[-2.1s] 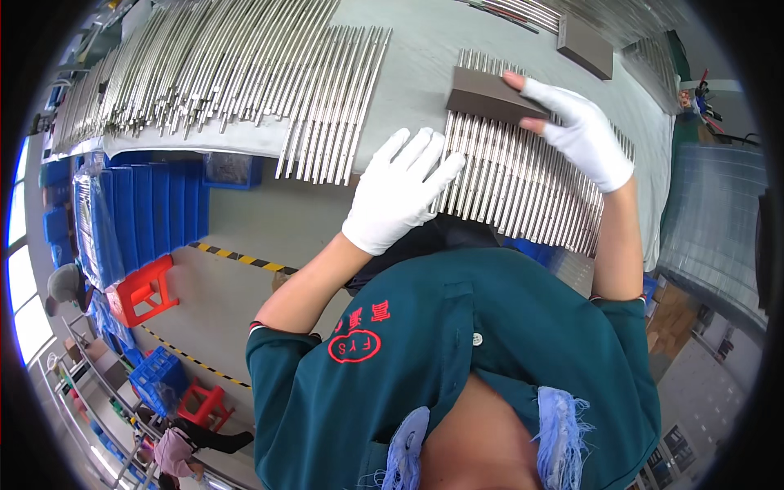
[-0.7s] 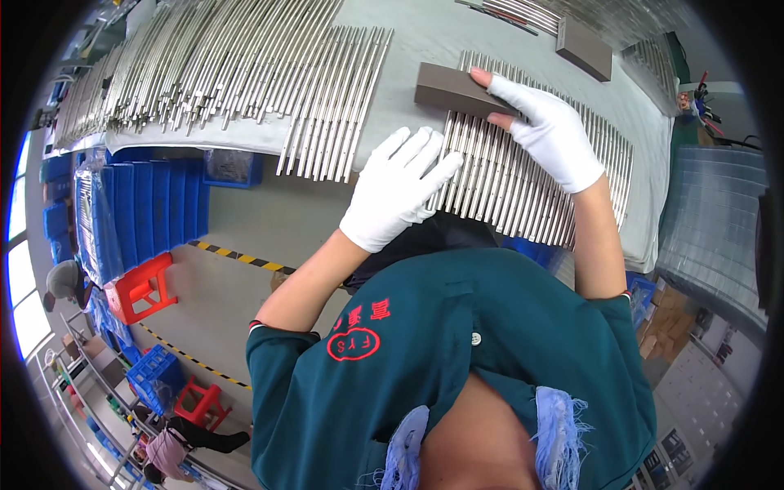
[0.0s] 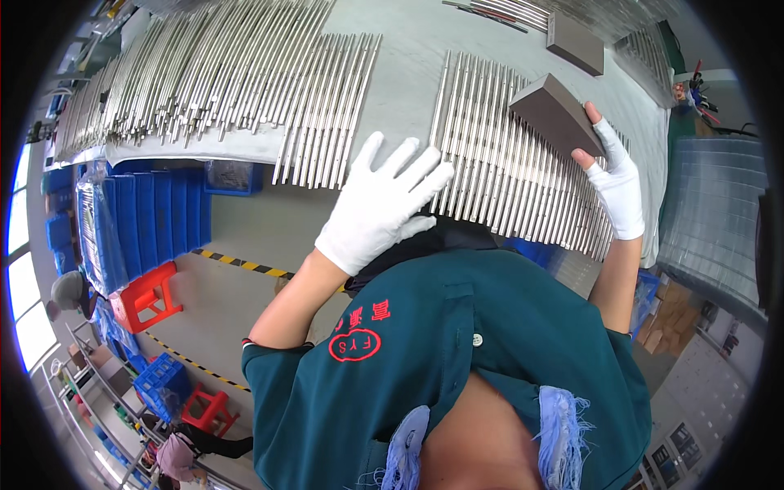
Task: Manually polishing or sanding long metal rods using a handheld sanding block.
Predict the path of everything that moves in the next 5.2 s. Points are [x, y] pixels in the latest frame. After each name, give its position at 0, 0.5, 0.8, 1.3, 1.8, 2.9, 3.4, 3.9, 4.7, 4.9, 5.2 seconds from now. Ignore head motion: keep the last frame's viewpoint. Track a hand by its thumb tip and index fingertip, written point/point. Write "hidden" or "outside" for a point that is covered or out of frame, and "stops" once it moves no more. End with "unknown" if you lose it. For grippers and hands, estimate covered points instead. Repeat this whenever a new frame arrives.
brown sanding block: [555, 116] [513, 138] [461, 118] [527, 133] [446, 118] [659, 104] [661, 112] [659, 110] [524, 118] [472, 106] [499, 105]
left hand: [426, 222]/[446, 167] [425, 199]/[449, 150] [425, 194]/[450, 150] [431, 193]/[451, 155] [425, 192]/[451, 152] [455, 241]/[474, 166] [421, 232]/[429, 153] [446, 239]/[460, 162] [453, 221]/[471, 150] stops
right hand: [571, 151]/[584, 105] [538, 171]/[535, 120] [493, 144]/[470, 103] [555, 161]/[546, 114] [487, 138]/[457, 101] [649, 122]/[677, 122] [652, 130]/[678, 132] [650, 127]/[676, 130] [551, 149]/[546, 100] [506, 131]/[482, 92] [530, 126]/[505, 89]

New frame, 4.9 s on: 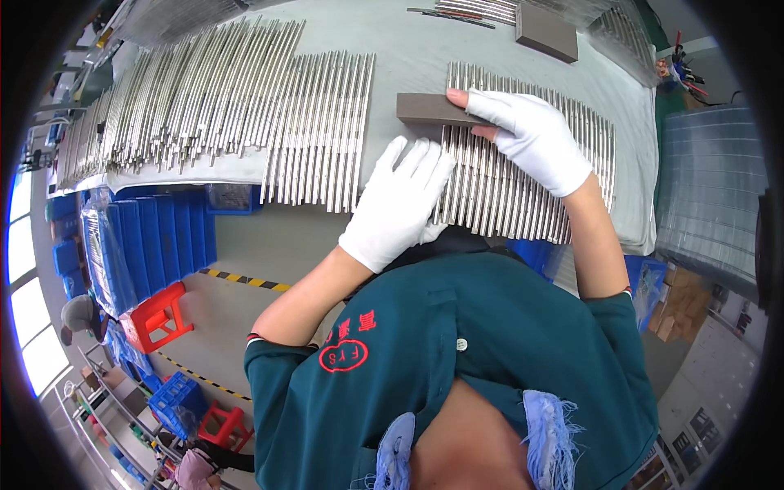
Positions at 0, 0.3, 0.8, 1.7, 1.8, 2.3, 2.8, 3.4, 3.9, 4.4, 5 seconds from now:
brown sanding block: [441, 110] [468, 106] [483, 107] [642, 86] [640, 86] [617, 73] [613, 72] [632, 83] stops
small bunch of metal rods: hidden hidden hidden [447, 139] [437, 134] [431, 120] [404, 131] hidden hidden hidden hidden
small bunch of metal rods: hidden hidden hidden hidden hidden hidden hidden hidden [479, 146] [448, 139] hidden
small bunch of metal rods: hidden hidden hidden hidden hidden hidden hidden hidden hidden [503, 154] [473, 140]
left hand: [438, 222]/[450, 153] [438, 221]/[448, 155] [436, 220]/[448, 154] [449, 238]/[472, 186] [433, 238]/[454, 184] [418, 232]/[443, 174] [386, 233]/[398, 170] [469, 250]/[487, 178] [488, 240]/[504, 176] [440, 245]/[445, 168] [471, 254]/[492, 183]
right hand: [479, 131]/[448, 95] [503, 123]/[471, 88] [510, 129]/[488, 85] [634, 104]/[656, 103] [633, 102]/[655, 102] [611, 91]/[636, 87] [608, 89]/[635, 86] [628, 100]/[645, 94] [629, 100]/[648, 96] stops

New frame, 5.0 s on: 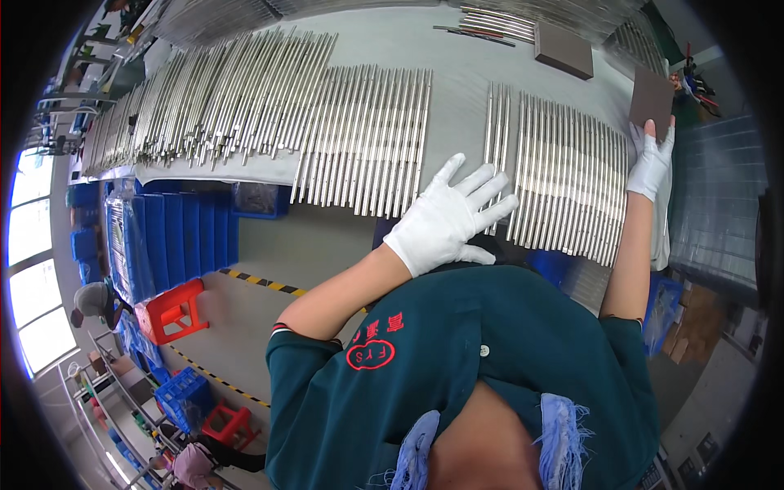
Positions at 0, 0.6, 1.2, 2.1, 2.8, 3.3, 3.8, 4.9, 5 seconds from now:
small bunch of metal rods: [496, 153] [442, 145] hidden hidden hidden hidden hidden hidden hidden
small bunch of metal rods: hidden hidden [525, 168] [492, 156] [484, 151] hidden hidden hidden hidden
small bunch of metal rods: hidden hidden hidden hidden [539, 172] [534, 169] [516, 162] hidden hidden
left hand: [490, 263]/[513, 195] [440, 248]/[444, 167] [473, 257]/[488, 182] [468, 259]/[493, 197] [470, 259]/[498, 192] [510, 272]/[551, 218] [483, 269]/[514, 202] [537, 274]/[576, 214] [541, 276]/[580, 217]

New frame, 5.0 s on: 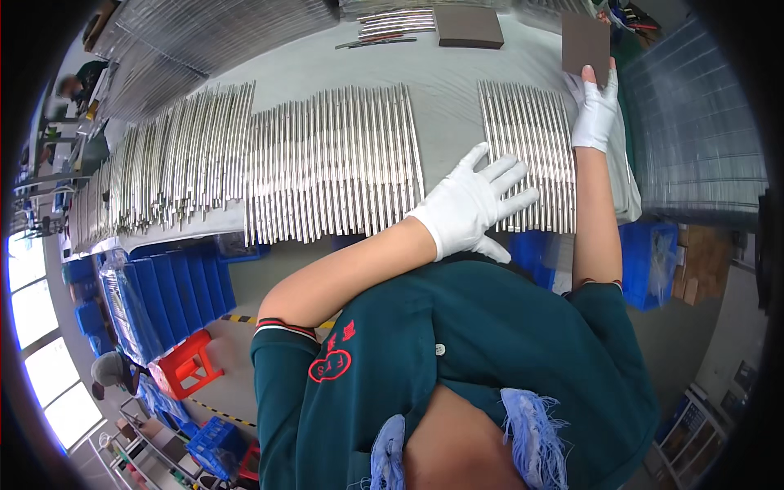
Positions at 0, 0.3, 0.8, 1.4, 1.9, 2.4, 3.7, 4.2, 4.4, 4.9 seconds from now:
small bunch of metal rods: [500, 153] [487, 151] [478, 151] [455, 149] [436, 148] hidden hidden hidden hidden hidden
small bunch of metal rods: hidden hidden hidden [528, 156] [528, 156] [528, 156] [513, 148] [485, 147] hidden hidden
small bunch of metal rods: hidden hidden hidden hidden hidden [559, 161] [559, 161] [559, 161] [557, 160] [537, 156]
left hand: [501, 260]/[528, 190] [482, 266]/[510, 197] [470, 264]/[494, 193] [453, 267]/[467, 194] [451, 250]/[464, 185] [470, 249]/[486, 188] [503, 262]/[537, 200] [479, 260]/[505, 192] [519, 265]/[554, 204] [516, 271]/[552, 211]

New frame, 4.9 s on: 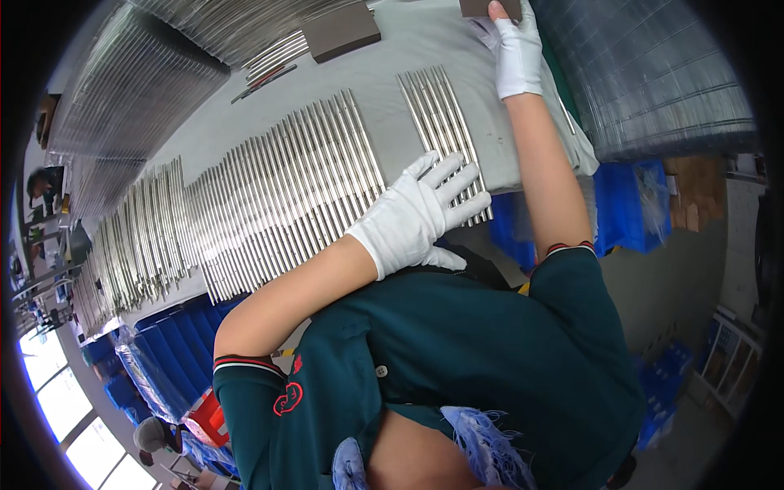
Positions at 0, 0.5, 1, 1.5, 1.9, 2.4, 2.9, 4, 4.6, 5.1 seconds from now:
brown sanding block: [488, 7] outside outside outside outside outside outside [401, 113] [427, 99] [379, 130]
small bunch of metal rods: [443, 141] [403, 148] [404, 150] [414, 148] [426, 144] [411, 148] [451, 144] stops
left hand: [462, 266]/[485, 192] [468, 251]/[480, 188] [460, 237]/[464, 184] [465, 263]/[472, 189] [477, 260]/[486, 186] [460, 259]/[469, 190] [429, 243]/[414, 183] [430, 238]/[413, 201] stops
right hand: [495, 2]/outside [488, 4]/outside [484, 8]/outside [481, 7]/outside [482, 7]/outside [479, 8]/outside [476, 7]/outside [430, 116]/[389, 89] [454, 103]/[425, 70] [417, 136]/[383, 104]

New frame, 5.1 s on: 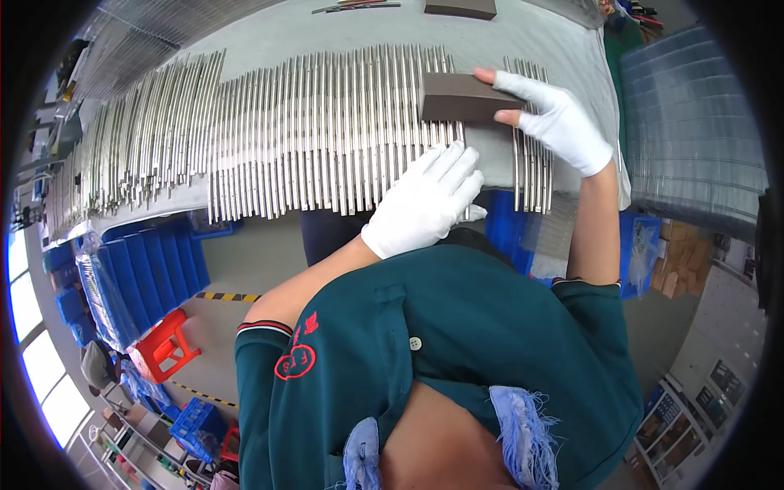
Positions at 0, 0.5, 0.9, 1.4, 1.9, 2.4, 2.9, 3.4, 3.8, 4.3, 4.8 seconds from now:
brown sanding block: [468, 98] [408, 29] [378, 14] [454, 14] [500, 95] [483, 111] [559, 59] [453, 16] [416, 13] [385, 22] [440, 9]
small bunch of metal rods: [532, 140] [532, 140] [532, 140] [532, 140] [532, 140] [532, 140] [532, 140] [491, 134] [484, 132] stops
left hand: [477, 216]/[475, 177] [471, 219]/[470, 171] [469, 217]/[468, 174] [455, 213]/[461, 169] [457, 213]/[465, 177] [469, 218]/[467, 185] [462, 218]/[463, 180] [470, 227]/[474, 177] [505, 224]/[523, 185] [504, 225]/[513, 183] [507, 226]/[505, 195]
right hand: [502, 118]/[480, 77] [438, 41]/outside [407, 21]/[393, 1] [479, 32]/outside [527, 117]/[515, 68] [506, 129]/[483, 87] [582, 86]/[557, 57] [491, 30]/[463, 7] [454, 12]/[431, 9] [421, 7]/[395, 11] [476, 10]/[446, 10]

